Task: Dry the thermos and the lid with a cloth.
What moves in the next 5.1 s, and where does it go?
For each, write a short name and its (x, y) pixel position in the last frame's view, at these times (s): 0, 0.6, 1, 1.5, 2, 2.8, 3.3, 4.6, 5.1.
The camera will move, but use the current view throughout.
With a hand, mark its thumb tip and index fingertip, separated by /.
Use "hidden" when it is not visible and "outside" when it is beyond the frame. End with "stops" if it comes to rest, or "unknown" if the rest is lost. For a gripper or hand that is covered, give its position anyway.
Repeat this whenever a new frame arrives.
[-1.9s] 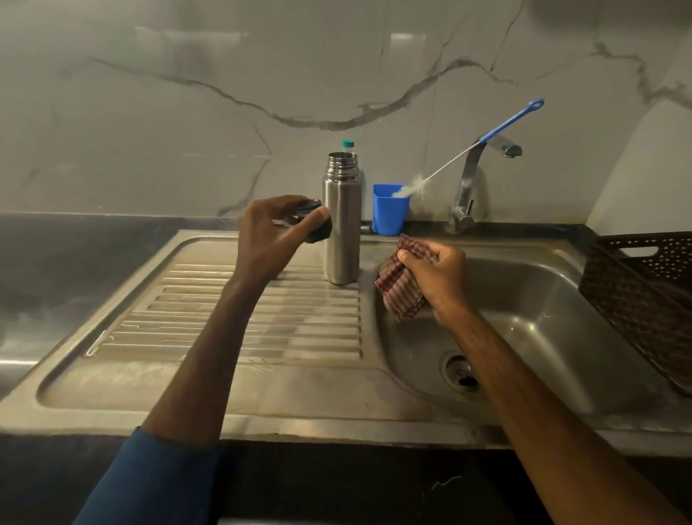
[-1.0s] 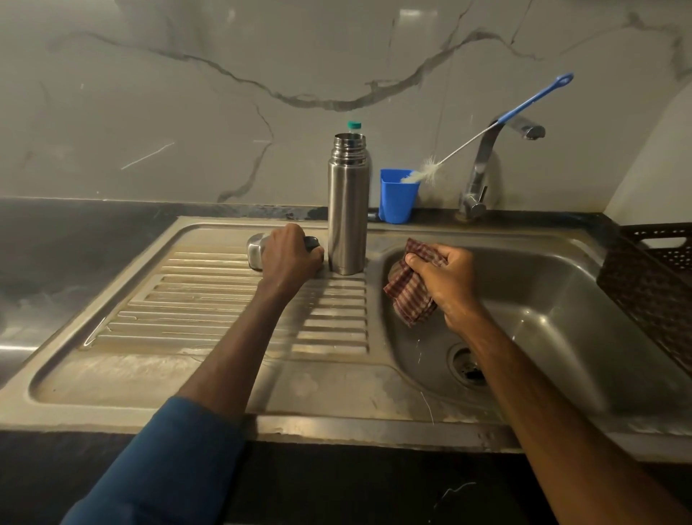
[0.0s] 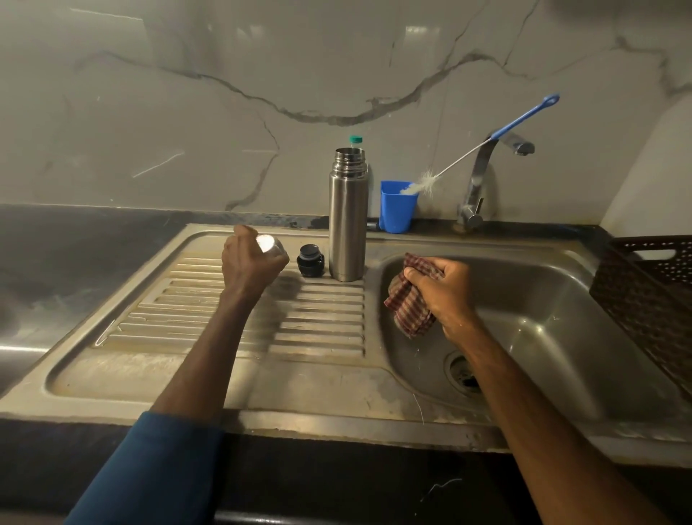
steel thermos cup lid: (268, 247) (432, 262) (448, 263) (446, 266) (442, 262) (434, 258) (459, 257) (451, 260) (437, 254)
red checked cloth: (412, 297) (479, 272) (480, 274) (473, 287) (467, 293) (457, 300) (468, 295) (469, 294) (462, 288)
left hand: (284, 254)/(255, 238) (435, 256)/(433, 260) (446, 257)/(447, 263) (452, 271)/(437, 256) (452, 278)/(424, 253) (452, 259)/(423, 246) (446, 258)/(436, 253) (452, 270)/(447, 259) (440, 259)/(442, 259)
right hand: (406, 270)/(416, 262) (482, 247)/(484, 233) (481, 253)/(482, 236) (473, 260)/(471, 244) (469, 264)/(467, 251) (459, 265)/(457, 265) (480, 257)/(473, 255) (475, 263)/(476, 254) (467, 263)/(465, 239)

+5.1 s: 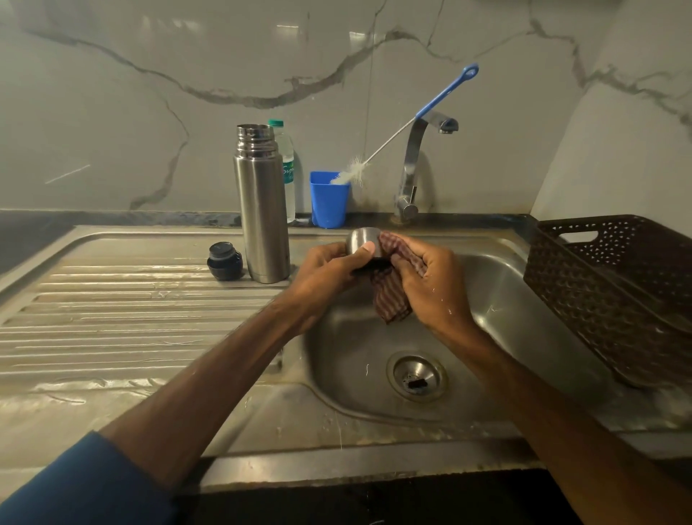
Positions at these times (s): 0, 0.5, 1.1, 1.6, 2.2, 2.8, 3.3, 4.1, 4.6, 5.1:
steel thermos cup lid: (364, 245) (362, 240) (358, 239) (358, 238) (347, 242) (359, 245) (360, 233) (353, 236) (368, 247) (379, 244)
red checked cloth: (393, 281) (385, 279) (386, 284) (384, 278) (368, 291) (388, 279) (384, 282) (381, 286) (392, 286) (402, 281)
left hand: (367, 250)/(372, 252) (361, 244)/(371, 250) (359, 246)/(364, 247) (357, 245)/(363, 246) (342, 228)/(361, 250) (375, 241)/(373, 244) (359, 229)/(370, 234) (358, 235)/(357, 233) (375, 241)/(374, 244) (371, 242)/(378, 240)
right hand: (397, 253)/(393, 227) (391, 252)/(390, 227) (385, 258)/(383, 234) (385, 252)/(383, 225) (369, 266)/(371, 233) (393, 244)/(392, 231) (385, 252)/(385, 235) (378, 258)/(379, 240) (402, 249)/(393, 245) (412, 243)/(404, 242)

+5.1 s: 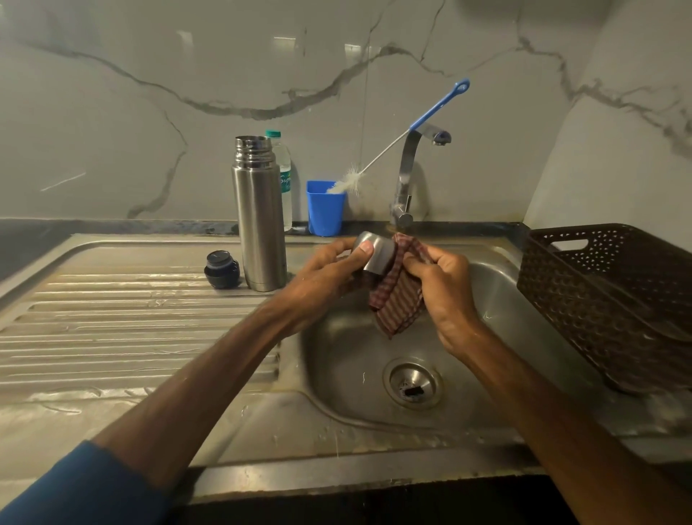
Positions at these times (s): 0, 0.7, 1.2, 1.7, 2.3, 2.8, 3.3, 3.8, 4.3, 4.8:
steel thermos cup lid: (374, 252) (371, 245) (377, 264) (367, 260) (351, 261) (368, 267) (371, 260) (367, 250) (362, 240) (373, 257)
red checked cloth: (397, 289) (394, 284) (401, 293) (386, 295) (375, 283) (390, 294) (382, 287) (396, 279) (382, 270) (406, 270)
left hand: (366, 251)/(374, 248) (357, 241)/(368, 248) (362, 250)/(369, 261) (360, 254)/(369, 263) (359, 254)/(363, 262) (372, 264)/(376, 275) (370, 271)/(384, 272) (375, 280)/(391, 273) (375, 278)/(369, 276) (376, 280)/(381, 278)
right hand: (407, 251)/(398, 251) (406, 251)/(402, 235) (406, 258)/(392, 244) (401, 257)/(387, 242) (387, 258)/(381, 231) (401, 258)/(392, 243) (394, 250)/(377, 239) (408, 245)/(389, 250) (387, 256)/(376, 264) (408, 258)/(405, 253)

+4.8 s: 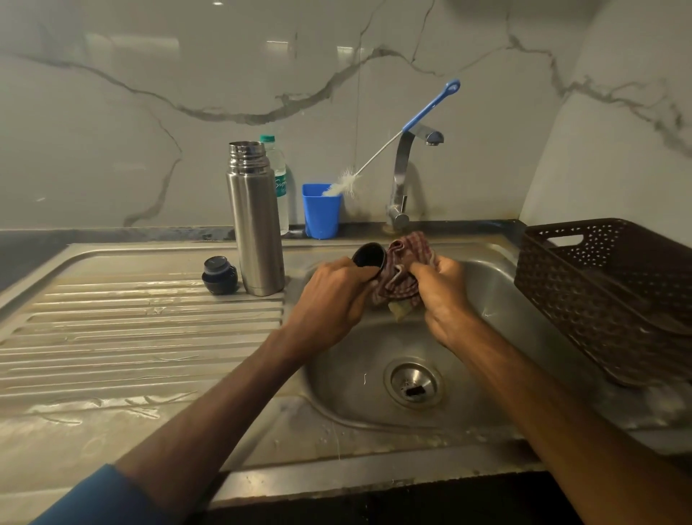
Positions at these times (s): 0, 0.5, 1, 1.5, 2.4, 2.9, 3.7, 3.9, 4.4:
steel thermos cup lid: (370, 259) (355, 259) (353, 262) (346, 261) (170, 275) (185, 273) stops
red checked cloth: (403, 271) (386, 282) (384, 287) (379, 287) (312, 295) (321, 295) (329, 294) (334, 293) (383, 273)
left hand: (374, 281)/(378, 280) (366, 270)/(364, 272) (366, 282)/(356, 279) (362, 276)/(340, 265) (189, 285)/(164, 272) (202, 285)/(173, 260) (211, 286)/(160, 225) (219, 262)/(190, 213) (319, 257)/(324, 235)
right hand: (404, 259)/(401, 254) (391, 267)/(388, 266) (383, 276)/(389, 268) (387, 266)/(389, 264) (330, 281)/(333, 277) (336, 284)/(339, 281) (343, 286)/(344, 281) (345, 282)/(346, 275) (376, 262)/(388, 244)

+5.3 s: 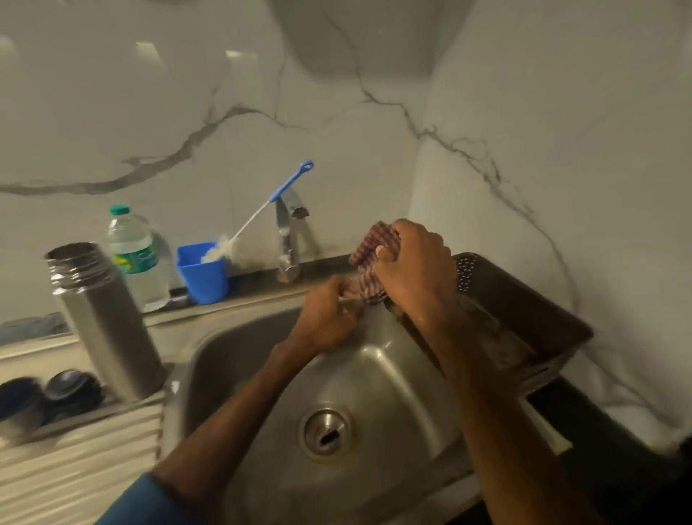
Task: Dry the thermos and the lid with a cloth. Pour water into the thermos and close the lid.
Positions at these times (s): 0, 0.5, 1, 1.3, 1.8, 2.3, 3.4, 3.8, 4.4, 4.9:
red checked cloth: (373, 260) (414, 286) (448, 308) (466, 319) (466, 319) (466, 319) (466, 319) (466, 319) (466, 319) hidden
clear plastic water bottle: (137, 261) (137, 261) (137, 261) (137, 261) (138, 257) (138, 253) (188, 166) (215, 165) (202, 202) (191, 269)
green bottle cap: (119, 210) (119, 210) (119, 210) (119, 210) hidden hidden (147, 43) (165, 31) (81, 135) (26, 203)
left hand: (359, 307)/(355, 294) (427, 312)/(428, 311) (430, 295)/(422, 295) (348, 242)/(335, 252) (124, 168)/(139, 166) (134, 218)/(133, 211) (142, 38)/(164, 37) (186, 21)/(167, 29) (104, 79)/(116, 84) (33, 206)/(50, 202)
right hand: (381, 245)/(388, 235) (444, 293)/(451, 307) (457, 259)/(448, 251) (352, 221)/(346, 218) (200, 227)/(187, 227) (197, 240)/(191, 239) (132, 144)/(160, 128) (157, 142)/(196, 119) (141, 184)/(183, 164) (136, 273)/(143, 237)

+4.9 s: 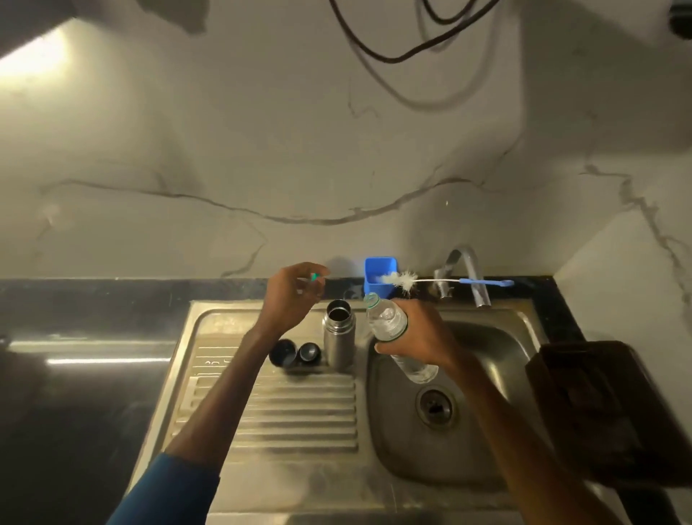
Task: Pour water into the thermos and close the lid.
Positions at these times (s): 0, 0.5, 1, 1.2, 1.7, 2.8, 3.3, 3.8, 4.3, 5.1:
clear plastic water bottle: (400, 338) (400, 341) (403, 339) (405, 339) (409, 337) (412, 330) (410, 325) (407, 320) (403, 315) (398, 306)
green bottle cap: (314, 276) (323, 303) stops
left hand: (318, 281)/(326, 276) (324, 308)/(336, 295) stops
right hand: (378, 350)/(383, 327) (378, 357)/(378, 330) (382, 352)/(386, 322) (383, 352)/(387, 320) (388, 351)/(392, 317) (394, 346)/(397, 310) (390, 342)/(396, 306) (388, 342)/(391, 303) (387, 337)/(391, 298) (384, 327)/(382, 285)

